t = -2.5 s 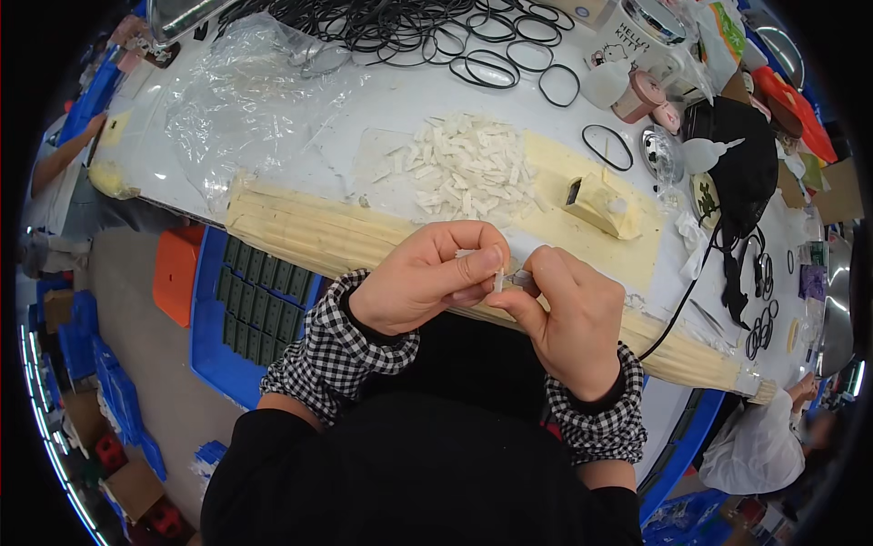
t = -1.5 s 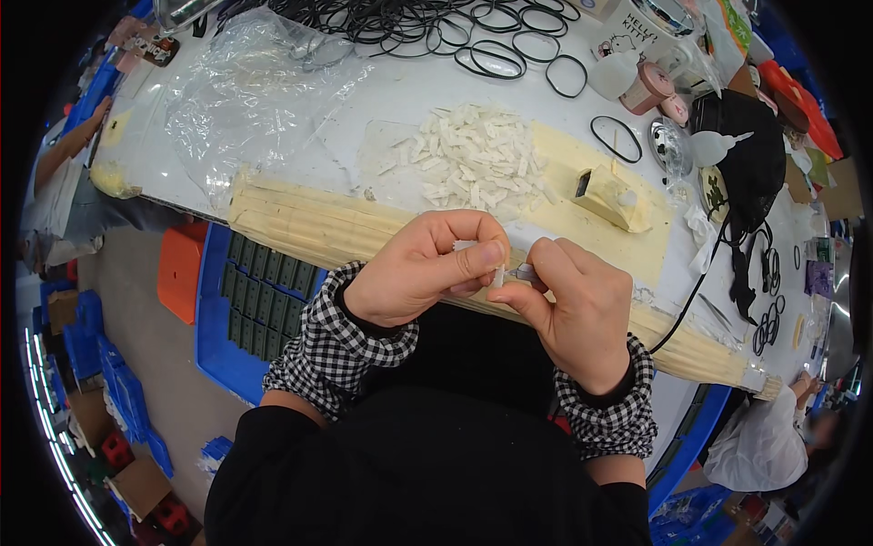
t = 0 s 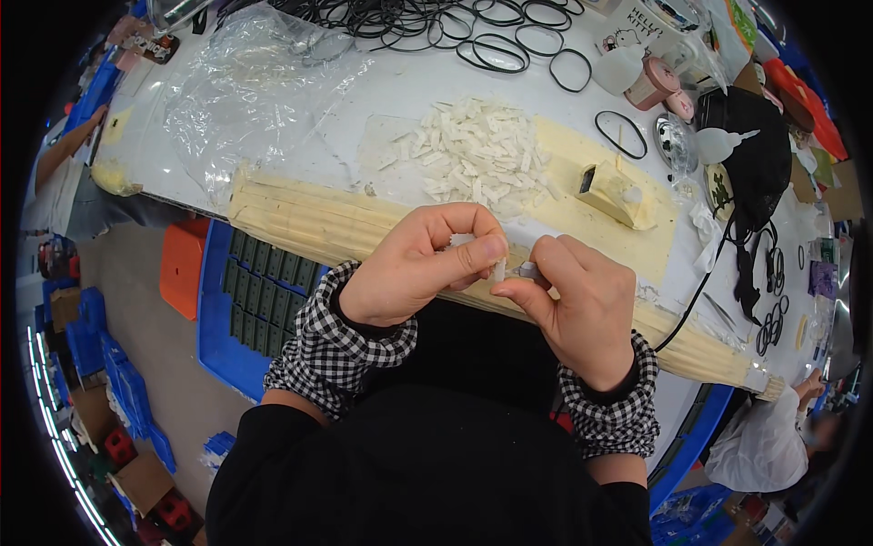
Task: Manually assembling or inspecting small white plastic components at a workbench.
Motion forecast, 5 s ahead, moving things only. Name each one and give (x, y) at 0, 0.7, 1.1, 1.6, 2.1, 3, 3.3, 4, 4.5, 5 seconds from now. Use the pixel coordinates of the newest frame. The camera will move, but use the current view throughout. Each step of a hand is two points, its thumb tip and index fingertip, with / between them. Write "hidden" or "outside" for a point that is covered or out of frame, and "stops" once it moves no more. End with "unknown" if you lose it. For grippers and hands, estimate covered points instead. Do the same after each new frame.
small metal trimming knife: (528, 270) (524, 210) (527, 211) (531, 284) (544, 251) (527, 260) stops
handful of white plastic pieces: (461, 242) (428, 228) (432, 230) hidden hidden (468, 239) (469, 239) (465, 238) (456, 235) (457, 235)
small white plastic piece: hidden hidden hidden (515, 224) (505, 235) (505, 261) (504, 263) (502, 264) stops
left hand: (497, 237)/(495, 259) (435, 175)/(456, 199) (450, 176)/(466, 201) (494, 214)/(503, 226) (494, 209)/(510, 225) (501, 231)/(497, 258) (502, 233)/(494, 260) (503, 234)/(500, 257) (499, 235)/(490, 256) (499, 235)/(493, 255)
right hand: (495, 288)/(550, 276) (522, 218)/(534, 208) (528, 223)/(537, 211) (530, 252)/(524, 235) (496, 271)/(521, 236) (497, 273)/(540, 263) stops

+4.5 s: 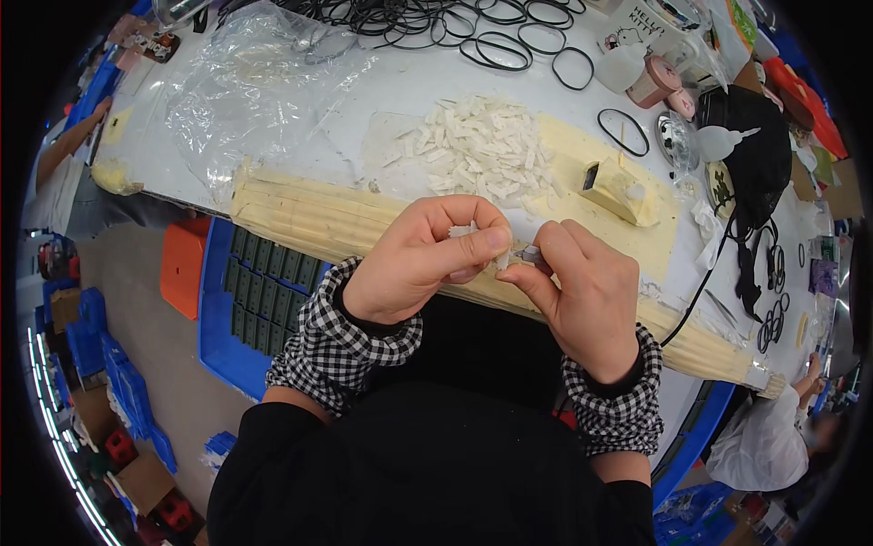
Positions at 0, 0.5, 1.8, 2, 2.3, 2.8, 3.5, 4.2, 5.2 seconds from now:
small metal trimming knife: (529, 254) (528, 254) (566, 240) (555, 230) (533, 237) (531, 242) (529, 247) (597, 218) (549, 236)
handful of white plastic pieces: (461, 231) (461, 231) (464, 214) (474, 210) (480, 214) (480, 216) (479, 219) (451, 243) (481, 213)
small white plastic piece: hidden hidden (515, 225) (507, 229) (510, 236) (510, 242) (509, 246) (487, 216) hidden
left hand: (504, 231)/(495, 252) (504, 231)/(498, 251) (500, 206)/(517, 214) (495, 202)/(507, 225) (500, 206)/(505, 234) (503, 211)/(505, 240) (502, 214)/(504, 244) (478, 192)/(491, 215) (502, 208)/(509, 235)
right hand: (500, 271)/(549, 261) (501, 271)/(548, 261) (523, 243)/(535, 225) (508, 249)/(533, 226) (496, 254)/(541, 245) (499, 256)/(535, 249) (493, 265)/(535, 253) (554, 224)/(577, 223) (507, 259)/(536, 241)

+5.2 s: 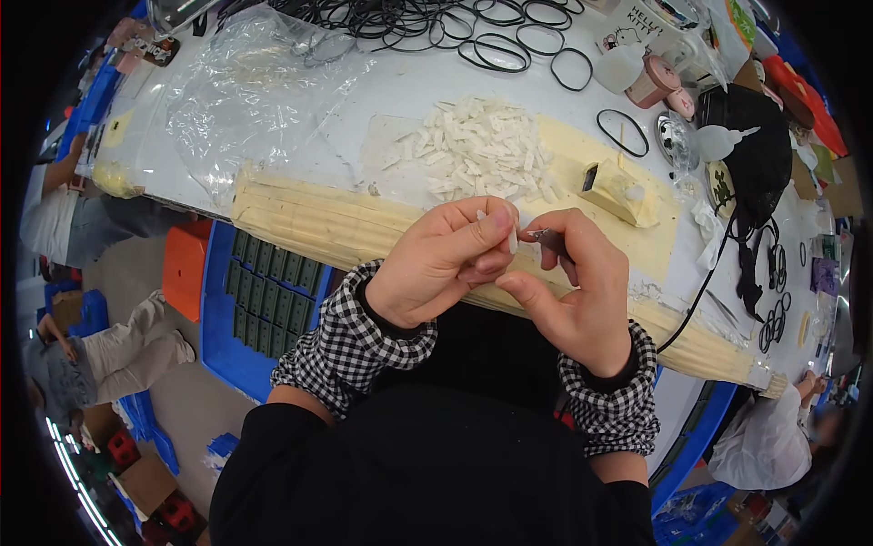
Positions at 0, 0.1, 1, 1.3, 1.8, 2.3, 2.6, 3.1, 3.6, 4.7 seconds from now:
small metal trimming knife: (548, 239) (541, 243) (531, 253) (533, 254) (534, 256) (565, 215) (533, 213) (543, 222) (565, 244) (534, 242)
handful of white plastic pieces: (480, 216) (481, 219) (484, 226) (484, 227) (484, 229) (456, 231) (441, 233) (440, 227) (468, 213) (474, 218)
small white plastic piece: (513, 239) (509, 247) (507, 259) (507, 261) (505, 264) (480, 223) (464, 208) hidden hidden hidden
small white plastic piece: hidden hidden hidden hidden hidden hidden hidden hidden (518, 223) (509, 242)
left hand: (502, 211)/(509, 238) (501, 209)/(507, 242) (505, 225)/(497, 255) (506, 225)/(496, 255) (508, 229)/(494, 261) (472, 191)/(475, 224) (458, 180)/(481, 195) (453, 174)/(479, 189) (503, 206)/(521, 207) (499, 210)/(507, 236)
right hand: (506, 262)/(535, 243) (503, 269)/(540, 249) (497, 272)/(538, 259) (497, 273)/(538, 260) (499, 274)/(537, 262) (540, 221)/(551, 211) (539, 223)/(535, 202) (547, 231)/(546, 213) (534, 236)/(543, 225) (498, 257)/(545, 250)

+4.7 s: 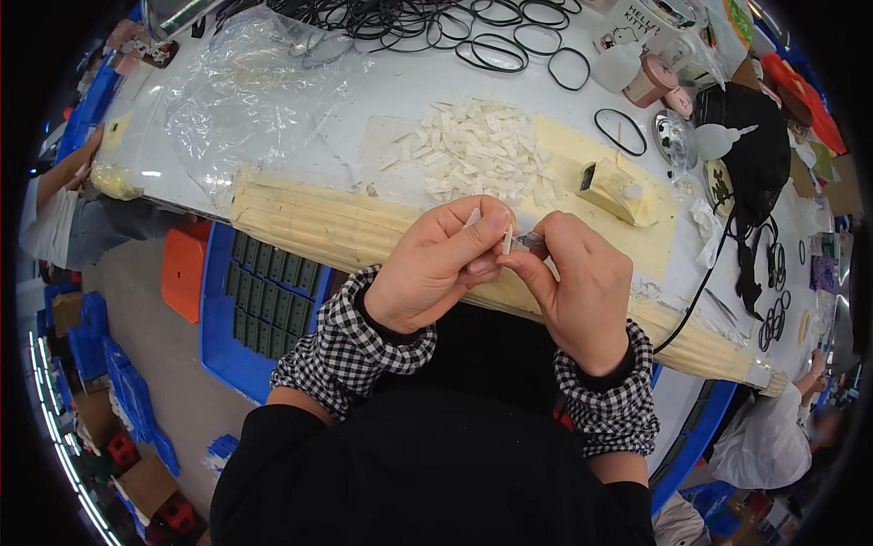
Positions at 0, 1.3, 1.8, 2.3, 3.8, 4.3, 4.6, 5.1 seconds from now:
handful of white plastic pieces: (472, 218) (460, 224) (457, 225) (445, 231) (471, 228) stops
left hand: (497, 210)/(505, 236) (496, 218)/(502, 239) (498, 218)/(499, 238) (454, 185)/(475, 208) (497, 210)/(506, 245) stops
right hand: (496, 258)/(543, 250) (498, 263)/(544, 255) (496, 265)/(546, 260) (534, 231)/(549, 226) (499, 262)/(543, 255) (499, 267)/(539, 258) (505, 263)/(547, 259) (503, 266)/(547, 259)

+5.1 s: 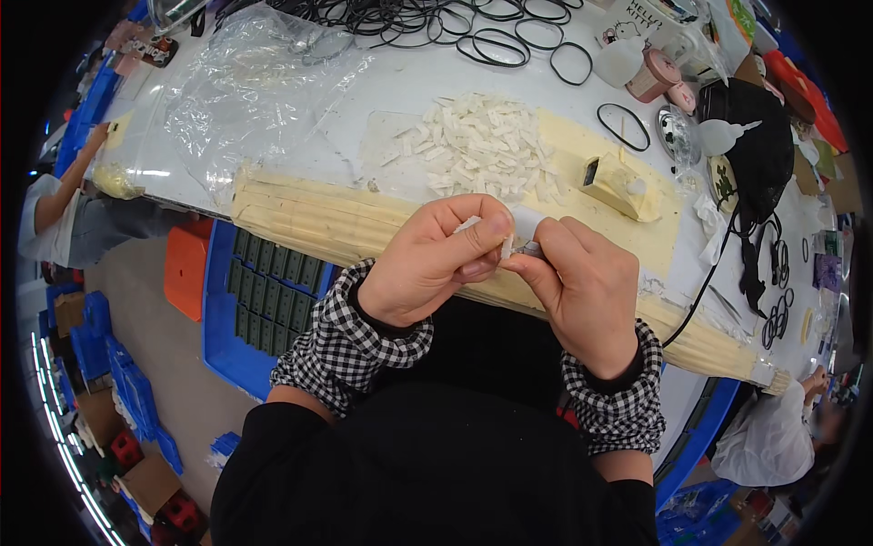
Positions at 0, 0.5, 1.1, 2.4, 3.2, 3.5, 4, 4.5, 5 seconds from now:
small metal trimming knife: (531, 248) (530, 249) (562, 246) (535, 304) (550, 292) (532, 209) (576, 230) (568, 239) (560, 253)
handful of white plastic pieces: (467, 224) (465, 226) (447, 224) (456, 226) (438, 244) (431, 251) (447, 232) (467, 218) (459, 222)
small white plastic piece: (506, 247) (505, 251) (501, 234) (509, 229) (492, 225) (469, 215) hidden hidden hidden
left hand: (500, 208)/(502, 243) (499, 213)/(498, 246) (488, 207)/(484, 233) (491, 201)/(513, 222) (477, 195)/(496, 227) (452, 180)/(480, 207) (454, 181)/(481, 196) (497, 205)/(510, 231) (500, 210)/(512, 224)
right hand: (504, 261)/(550, 255) (503, 262)/(549, 258) (506, 260)/(529, 243) (527, 256)/(529, 238) (534, 243)/(526, 211) (540, 222)/(527, 182) (553, 227)/(554, 211) (516, 255)/(539, 234) (517, 249)/(532, 246)

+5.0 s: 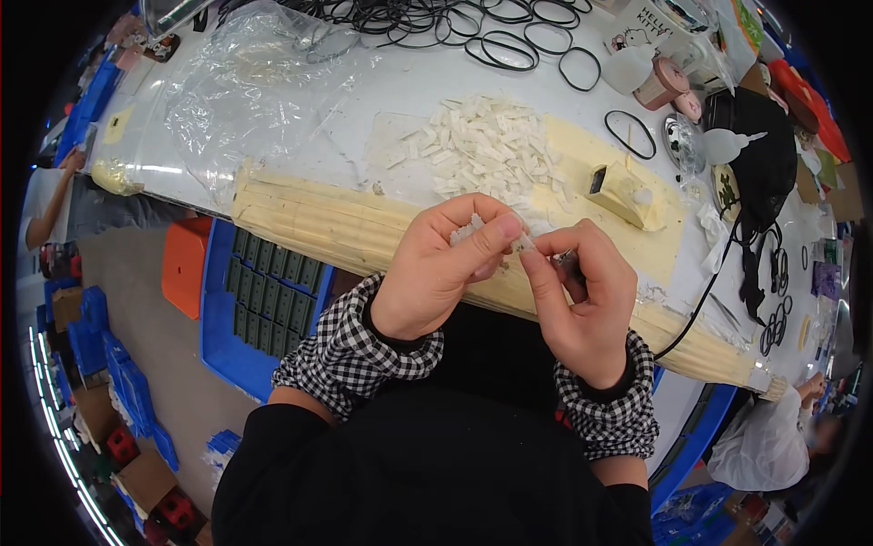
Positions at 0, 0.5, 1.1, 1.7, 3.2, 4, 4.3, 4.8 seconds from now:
small metal trimming knife: (567, 263) (539, 259) (532, 259) (533, 256) (573, 242) (538, 223) (527, 230) (584, 242)
handful of white plastic pieces: (467, 229) (470, 228) (467, 233) (466, 233) (467, 218) (444, 228) (442, 228) (468, 220)
small white plastic piece: (525, 242) (502, 255) (506, 263) (506, 262) (498, 246) hidden hidden hidden
left hand: (509, 219)/(520, 233) (498, 220)/(502, 246) (501, 228)/(506, 250) (496, 227)/(503, 243) (478, 205)/(496, 236) (459, 179)/(479, 189) (461, 179)/(480, 182) (510, 212)/(521, 218)
right hand: (525, 258)/(540, 255) (500, 285)/(537, 264) (494, 278)/(542, 267) (493, 276)/(542, 265) (528, 253)/(563, 251) (542, 232)/(543, 220) (534, 237)/(535, 222) (534, 237)/(543, 235)

